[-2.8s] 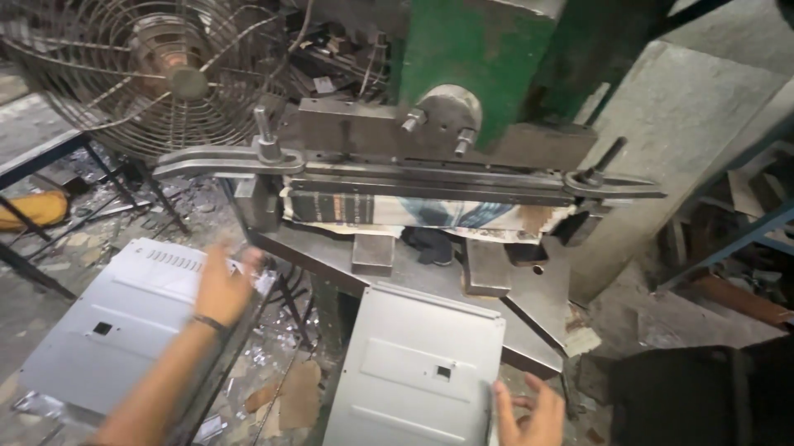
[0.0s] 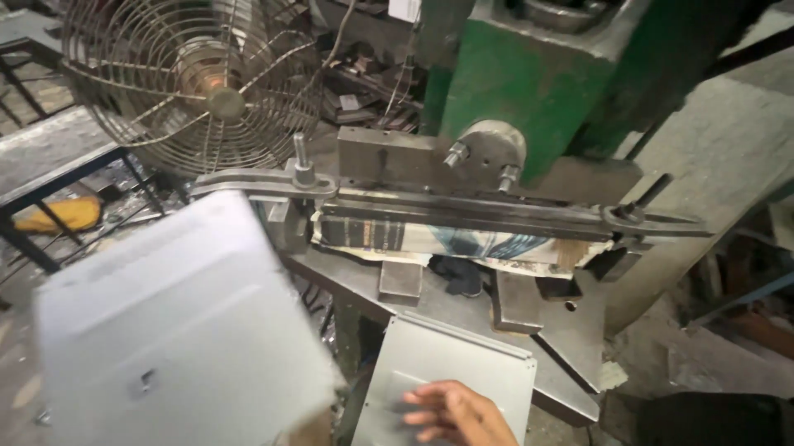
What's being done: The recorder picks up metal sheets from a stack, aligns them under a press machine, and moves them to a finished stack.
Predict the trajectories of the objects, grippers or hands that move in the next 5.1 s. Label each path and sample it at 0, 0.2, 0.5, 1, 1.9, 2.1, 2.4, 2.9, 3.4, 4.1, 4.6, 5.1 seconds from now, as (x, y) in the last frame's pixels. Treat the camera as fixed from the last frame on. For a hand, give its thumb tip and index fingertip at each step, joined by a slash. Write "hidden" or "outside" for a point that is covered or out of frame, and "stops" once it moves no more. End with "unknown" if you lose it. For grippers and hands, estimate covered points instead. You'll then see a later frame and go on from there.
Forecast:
grey vented metal sheet: hidden (383, 368) (493, 332) (500, 290) (504, 291) (501, 301) (483, 360) (490, 365) (529, 293) (537, 299) (537, 401) (483, 423)
right hand: (460, 385)/(426, 389) (518, 339)/(472, 344) (548, 315)/(530, 320) (545, 271)/(531, 285) (547, 270)/(532, 279) (541, 282)/(527, 285) (578, 349)/(532, 336) (482, 369)/(466, 361) (558, 304)/(534, 307) (557, 303)/(538, 302) (507, 410)/(537, 377) (488, 432)/(511, 421)

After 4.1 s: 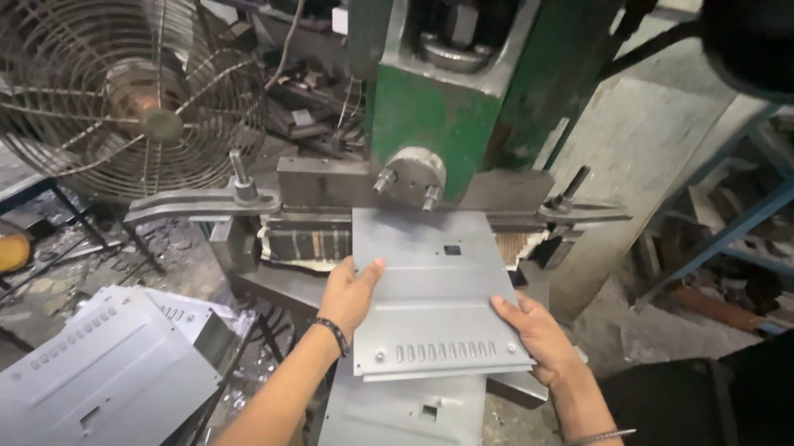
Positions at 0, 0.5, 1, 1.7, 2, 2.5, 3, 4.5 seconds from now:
grey vented metal sheet: (433, 287) (408, 370) (404, 409) (401, 416) stops
grey vented metal sheet: (102, 389) (102, 389) (102, 389) (222, 381) (283, 376) (404, 368) (426, 285) (323, 395)
left hand: (381, 260)/(372, 259) (361, 357)/(335, 318) (366, 390)/(346, 380) unknown
right hand: (497, 294)/(483, 296) (462, 401)/(489, 366) (451, 426)/(474, 412) (483, 431)/(506, 423) (486, 407)/(490, 397) (469, 318)/(466, 316) (478, 252)/(475, 264) (392, 430)/(380, 401)

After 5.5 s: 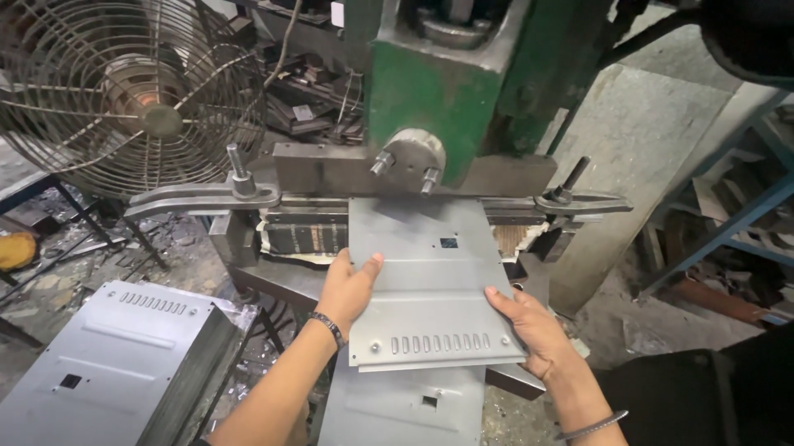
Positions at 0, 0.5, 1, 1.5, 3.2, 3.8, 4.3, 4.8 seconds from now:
grey vented metal sheet: (428, 278) (470, 335) (440, 425) (433, 427) (399, 427) stops
grey vented metal sheet: (99, 378) (99, 378) (99, 378) (99, 378) outside (335, 415) (391, 425) (405, 296)
left hand: (380, 255)/(372, 251) (360, 309)/(351, 291) (333, 400)/(329, 401) (345, 379)/(343, 378) outside (286, 443)/(284, 426) (342, 407)/(348, 388) (367, 242)/(376, 243)
right hand: (491, 289)/(478, 293) (487, 342)/(484, 341) outside/(463, 443) outside/(464, 427) (500, 432)/(491, 431) (470, 406)/(455, 395) (474, 416)/(470, 405) (482, 258)/(473, 268)

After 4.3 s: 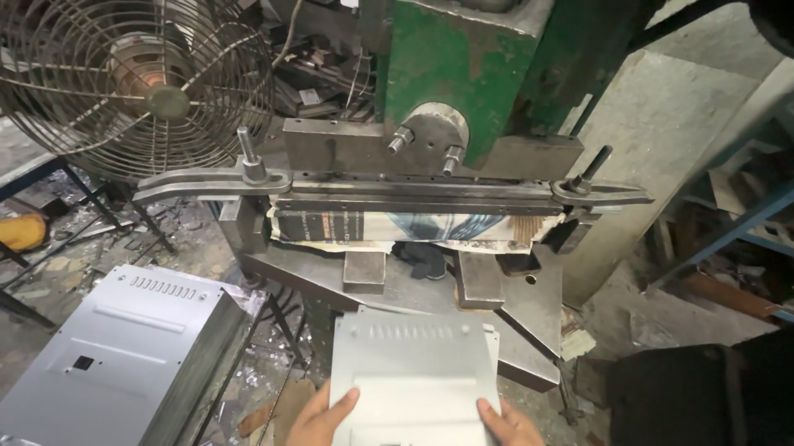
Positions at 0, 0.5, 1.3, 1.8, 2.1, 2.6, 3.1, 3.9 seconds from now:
grey vented metal sheet: (416, 403) (441, 269) (442, 268) (433, 278) (415, 308) (359, 346) (438, 269) (436, 274)
left hand: (355, 390)/(359, 372) (380, 226)/(387, 228) (380, 223)/(387, 226) (375, 234)/(377, 237) (347, 244)/(352, 269) (471, 331)/(437, 319) (372, 237)/(370, 259) (372, 238)/(369, 250)
right hand: (483, 400)/(479, 390) (494, 243)/(485, 253) (493, 239)/(486, 254) (495, 248)/(487, 249) (514, 307)/(474, 302) (430, 374)/(415, 362) (509, 290)/(490, 282) (504, 292)/(492, 280)

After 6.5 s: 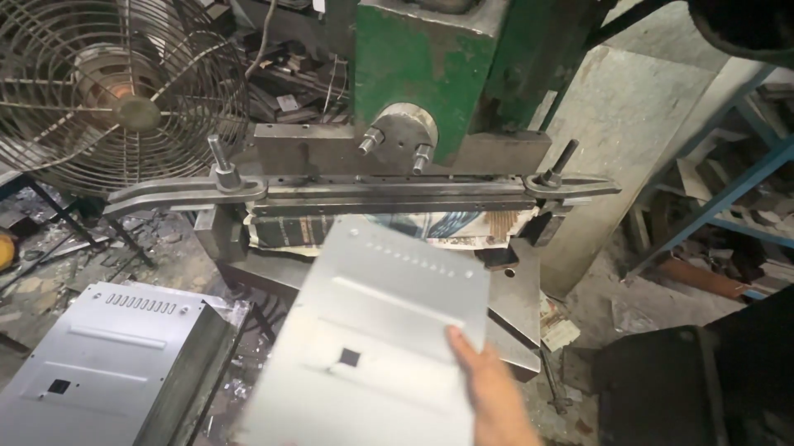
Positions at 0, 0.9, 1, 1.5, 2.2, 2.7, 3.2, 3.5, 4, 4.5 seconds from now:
grey vented metal sheet: (378, 356) (432, 270) (432, 268) (430, 277) (326, 356) (417, 288) (427, 270) (427, 272) (422, 296) (403, 394)
right hand: (456, 321)/(442, 320) (468, 226)/(468, 242) (468, 225)/(467, 241) (466, 234)/(469, 244) (466, 332)/(408, 341) (484, 299)/(465, 298) (494, 275)/(475, 276) (487, 277)/(472, 280) (483, 306)/(482, 304) (456, 427)/(468, 413)

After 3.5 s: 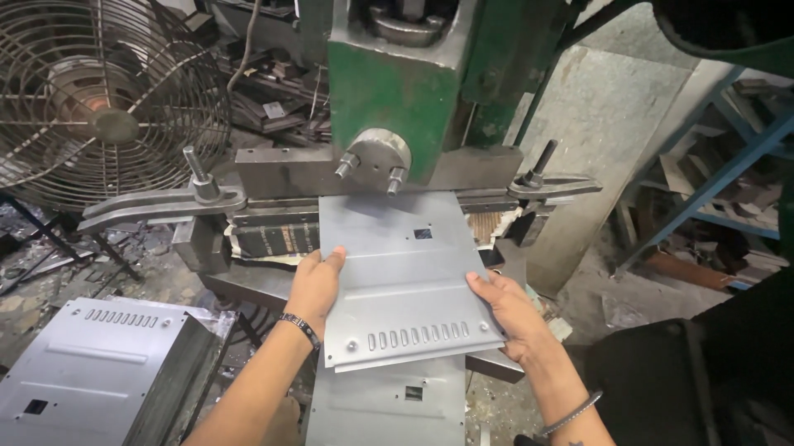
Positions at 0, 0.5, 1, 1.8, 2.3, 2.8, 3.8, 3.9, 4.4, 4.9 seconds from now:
grey vented metal sheet: (402, 275) (397, 300) (388, 398) stops
grey vented metal sheet: (69, 396) (69, 396) (69, 396) hidden hidden (332, 383) (387, 276) (389, 275) (386, 288) (307, 361)
left hand: (340, 250)/(350, 254) (336, 283)/(335, 271) (337, 377)/(324, 373) unknown
right hand: (468, 278)/(453, 282) (464, 307)/(464, 305) (445, 428)/(457, 414) (515, 413)/(520, 408) (475, 397)/(472, 390) (428, 359)/(423, 345) (455, 243)/(447, 252) (456, 242)/(446, 252) (452, 249)/(446, 255) (498, 291)/(432, 309)

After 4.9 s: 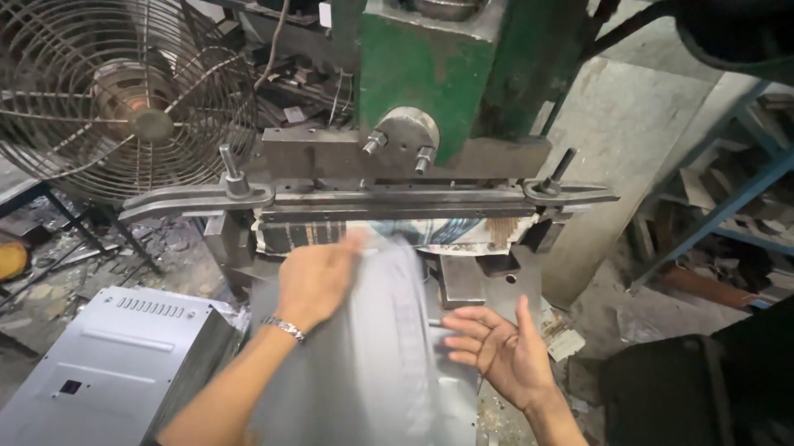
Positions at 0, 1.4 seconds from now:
grey vented metal sheet: (354, 353) (424, 275)
left hand: (360, 245)/(358, 265) (369, 252)/(371, 247)
right hand: (519, 299)/(452, 315) (491, 306)/(476, 300)

